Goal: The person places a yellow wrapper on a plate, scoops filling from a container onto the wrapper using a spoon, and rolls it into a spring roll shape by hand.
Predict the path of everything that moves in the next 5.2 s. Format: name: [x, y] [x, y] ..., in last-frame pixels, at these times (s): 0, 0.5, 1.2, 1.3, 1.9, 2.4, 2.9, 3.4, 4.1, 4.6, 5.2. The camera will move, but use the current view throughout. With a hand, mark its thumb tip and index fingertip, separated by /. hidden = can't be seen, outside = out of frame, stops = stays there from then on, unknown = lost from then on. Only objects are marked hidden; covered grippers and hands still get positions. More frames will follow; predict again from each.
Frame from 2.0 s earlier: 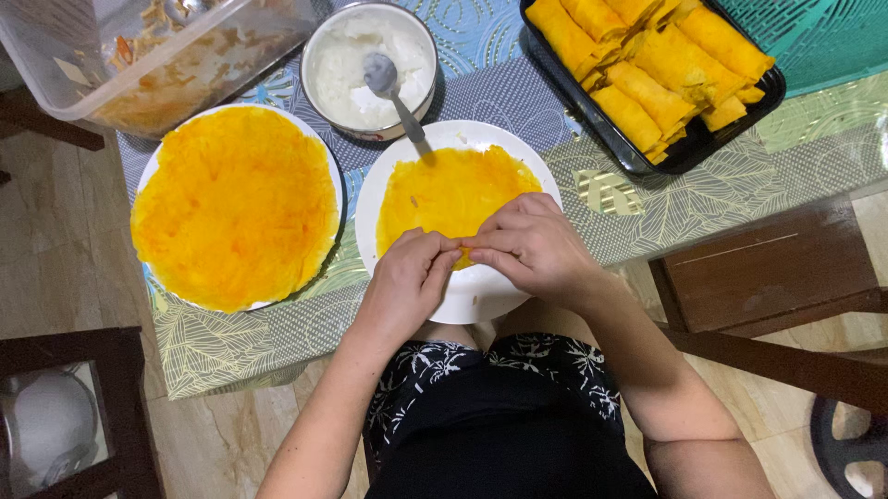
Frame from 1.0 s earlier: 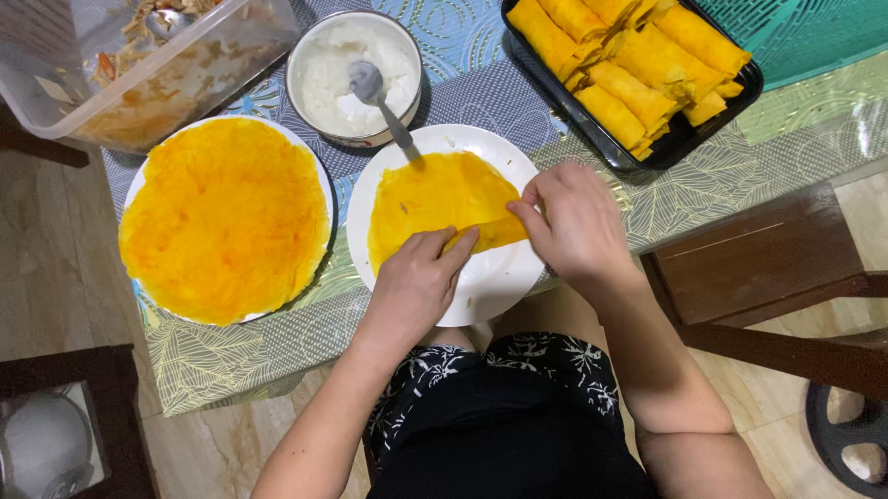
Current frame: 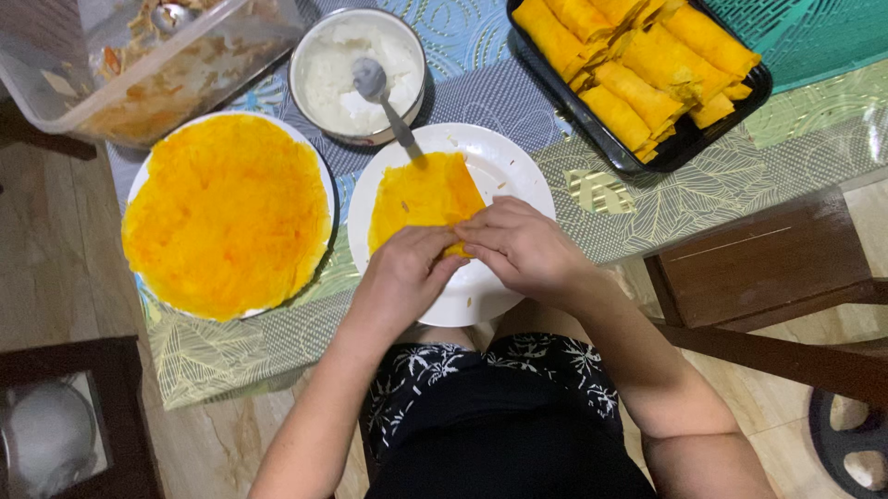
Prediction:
yellow wrapper rolled into a spring roll: [427, 211] [427, 217] [448, 202] [448, 202] [447, 210] [443, 205] [440, 198] [434, 188] [433, 206] stops
metal paste spoon: [388, 108] [388, 108] [388, 108] [388, 108] [388, 108] [388, 108] [388, 108] [388, 108] [397, 77] [380, 46] [426, 60]
left hand: [464, 261]/[458, 239] [408, 261]/[376, 260] [455, 236]/[442, 239] [460, 242]/[451, 243] [452, 272]/[449, 235] [442, 254]/[437, 221] [430, 217]/[430, 215] [443, 225]/[439, 201] [441, 246]/[435, 213] stops
right hand: [469, 251]/[458, 233] [471, 267]/[425, 249] [464, 247]/[457, 214] [467, 249]/[456, 225] [469, 250]/[465, 238] [471, 248]/[463, 229] [461, 208]/[463, 203] [457, 229]/[448, 202] [393, 71]/[384, 60] [394, 48]/[390, 33] [462, 34]/[478, 4]

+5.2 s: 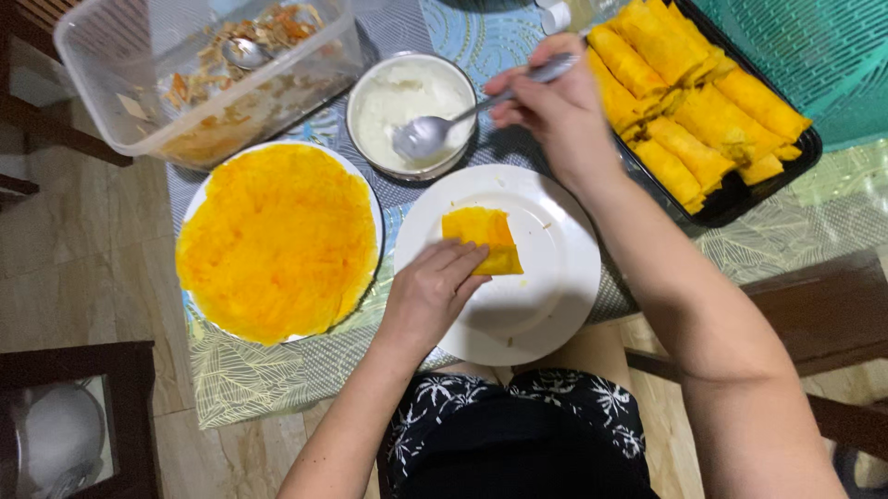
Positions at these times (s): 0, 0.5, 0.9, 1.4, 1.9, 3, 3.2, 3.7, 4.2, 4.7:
metal paste spoon: [483, 105] [528, 235] [550, 209] [546, 201] [520, 197] [560, 202] [574, 199] [533, 254] [562, 223] [528, 198]
right hand: [523, 85]/[539, 60] [561, 263]/[557, 266] [598, 214]/[616, 201] [582, 183]/[601, 169] [545, 171]/[564, 159] [593, 172]/[613, 162] [618, 171]/[639, 161] [561, 307]/[572, 297] [602, 219]/[621, 211] [555, 169]/[574, 159]

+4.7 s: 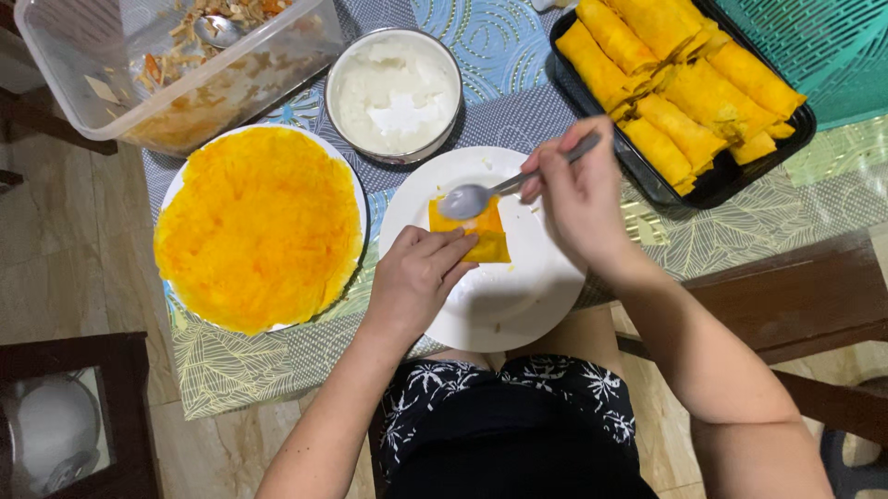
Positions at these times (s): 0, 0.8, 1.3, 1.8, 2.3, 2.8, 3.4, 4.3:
yellow wrapper rolled into a spring roll: [468, 233] [472, 227] [469, 225] [462, 238] [467, 237] [461, 227] [476, 237] [490, 248]
metal paste spoon: [516, 180] [566, 95] [452, 113] stops
left hand: [473, 267]/[472, 237] [474, 266]/[473, 235] [471, 263]/[474, 231] [459, 251]/[454, 239] [469, 267]/[459, 236] [464, 249]/[457, 218] [458, 237]/[477, 212] [454, 236]/[494, 236]
right hand: [544, 150]/[564, 139] [623, 95]/[648, 81] [492, 271]/[488, 235] [486, 254]/[476, 237] [493, 247]/[472, 228] [469, 227]/[466, 216] [513, 225]/[493, 207] [506, 256]/[505, 268]

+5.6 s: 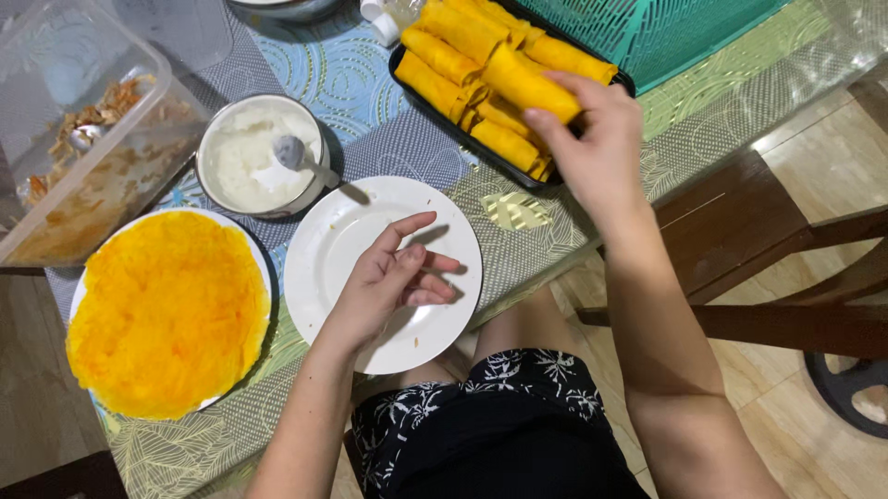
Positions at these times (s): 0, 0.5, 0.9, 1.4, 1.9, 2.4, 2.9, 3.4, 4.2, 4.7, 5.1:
yellow wrapper rolled into a spring roll: [531, 85] [521, 100] stops
bowl of white paste: [261, 155] [261, 155] [257, 158] [281, 117] [269, 107] stops
yellow wrapper with ragged edge: [168, 313] [168, 313] [168, 313] [160, 319] [145, 300] [259, 274] [337, 186] [274, 210] [169, 313] stops
round yellow wrapper: hidden hidden hidden hidden hidden [77, 330] [154, 318] [112, 332] [212, 317] [356, 260] [373, 258]
left hand: [420, 246]/[438, 219] [371, 268]/[379, 241] [245, 315]/[215, 310] [240, 319]/[227, 318] [124, 322]/[151, 336] [111, 296]/[158, 256] [265, 341]/[223, 303] [46, 362]/[63, 343] [43, 336]/[107, 281] [271, 286]/[280, 259] [308, 241]/[287, 213]
right hand: [534, 111]/[553, 76] [480, 132]/[479, 88] [276, 264]/[253, 247] [298, 187]/[291, 178] [216, 283]/[160, 214] [292, 257]/[251, 216] [300, 156]/[282, 114] [230, 165]/[218, 116] [264, 298]/[249, 284] [428, 258]/[404, 222] [417, 265]/[395, 196]

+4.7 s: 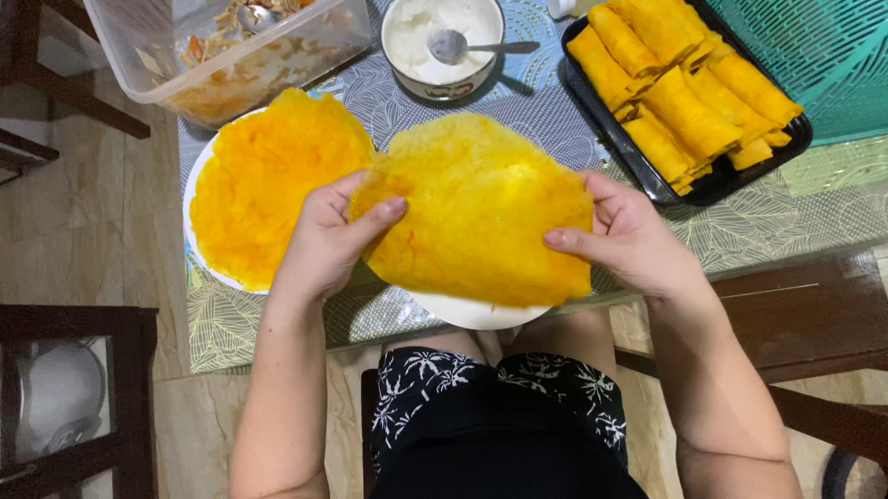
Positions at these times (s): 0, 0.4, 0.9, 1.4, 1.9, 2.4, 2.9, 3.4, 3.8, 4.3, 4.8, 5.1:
clear plastic filling container: [233, 44] [233, 44] [233, 44] [216, 3] [224, 10] [224, 16] [221, 12] [213, 7] outside [208, 34] stops
metal filling spoon: [258, 19] [258, 19] [258, 19] [259, 15] outside [251, 81] [218, 77] [218, 84] [210, 66] [263, 10] [513, 224] [537, 228]
spoonful of shredded vegetable filling: hidden hidden hidden hidden hidden [222, 109] [204, 106] [204, 106] [188, 84] [227, 16] [476, 236] [493, 250]
left hand: [397, 206]/[409, 184] [425, 178]/[415, 144] [291, 147]/[283, 126] [167, 115]/[129, 61] [184, 134]/[128, 77] [188, 141]/[120, 74] [188, 135]/[121, 74] [192, 137]/[124, 72] [185, 128]/[122, 72] [140, 100]/[61, 75] [400, 213]/[399, 179] [471, 284]/[431, 212]
right hand: [552, 234]/[536, 191] [525, 238]/[526, 164] [455, 182]/[453, 167] [293, 9]/outside outside [270, 62]/[239, 52] [243, 60]/[230, 64] [239, 63]/[227, 66] [243, 45]/[228, 44] outside [578, 220]/[541, 209] [602, 251]/[562, 223]

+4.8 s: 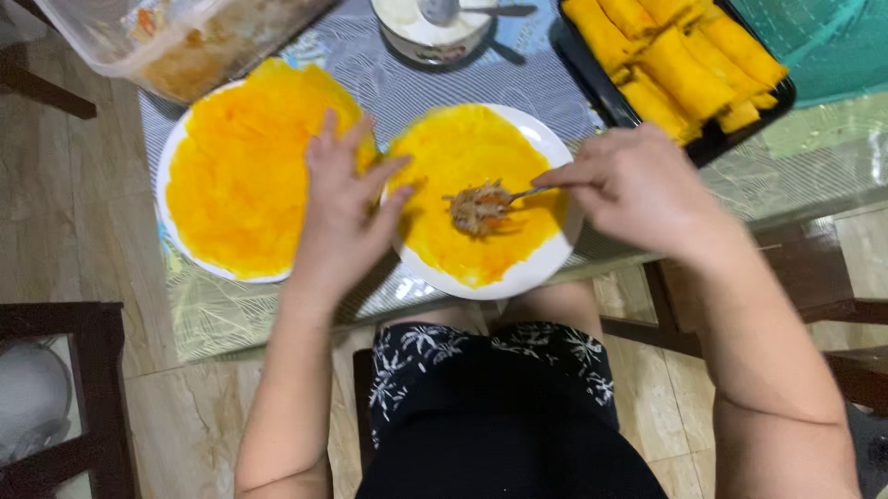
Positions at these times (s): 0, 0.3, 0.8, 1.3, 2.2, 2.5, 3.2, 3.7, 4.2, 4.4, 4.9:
round yellow wrapper: [476, 194] [476, 194] [476, 194] [476, 194] [476, 194] [476, 194] [476, 194] [467, 168] [462, 168] [460, 164] [462, 154]
metal filling spoon: [516, 195] [545, 198] [561, 225] [564, 193] outside outside hidden hidden hidden hidden hidden
spoonful of shredded vegetable filling: [480, 209] [498, 222] [504, 227] [504, 219] [484, 218] [484, 218] [494, 214] [483, 211] hidden hidden hidden
left hand: [404, 189]/[403, 155] [475, 258]/[432, 189] [482, 250]/[452, 238] [489, 249]/[474, 207] [398, 216]/[376, 181] [403, 223]/[397, 201] [465, 223]/[462, 209] [471, 246]/[460, 236] [452, 206]/[442, 191] [473, 218]/[470, 196] [475, 192]/[468, 183]
right hand: [580, 189]/[544, 180] [604, 218]/[565, 192] [627, 223]/[595, 219] [619, 204]/[593, 191] outside outside [530, 250]/[522, 243] [513, 253]/[502, 215] [484, 201]/[474, 192] [483, 197]/[473, 179] [495, 193]/[493, 182]

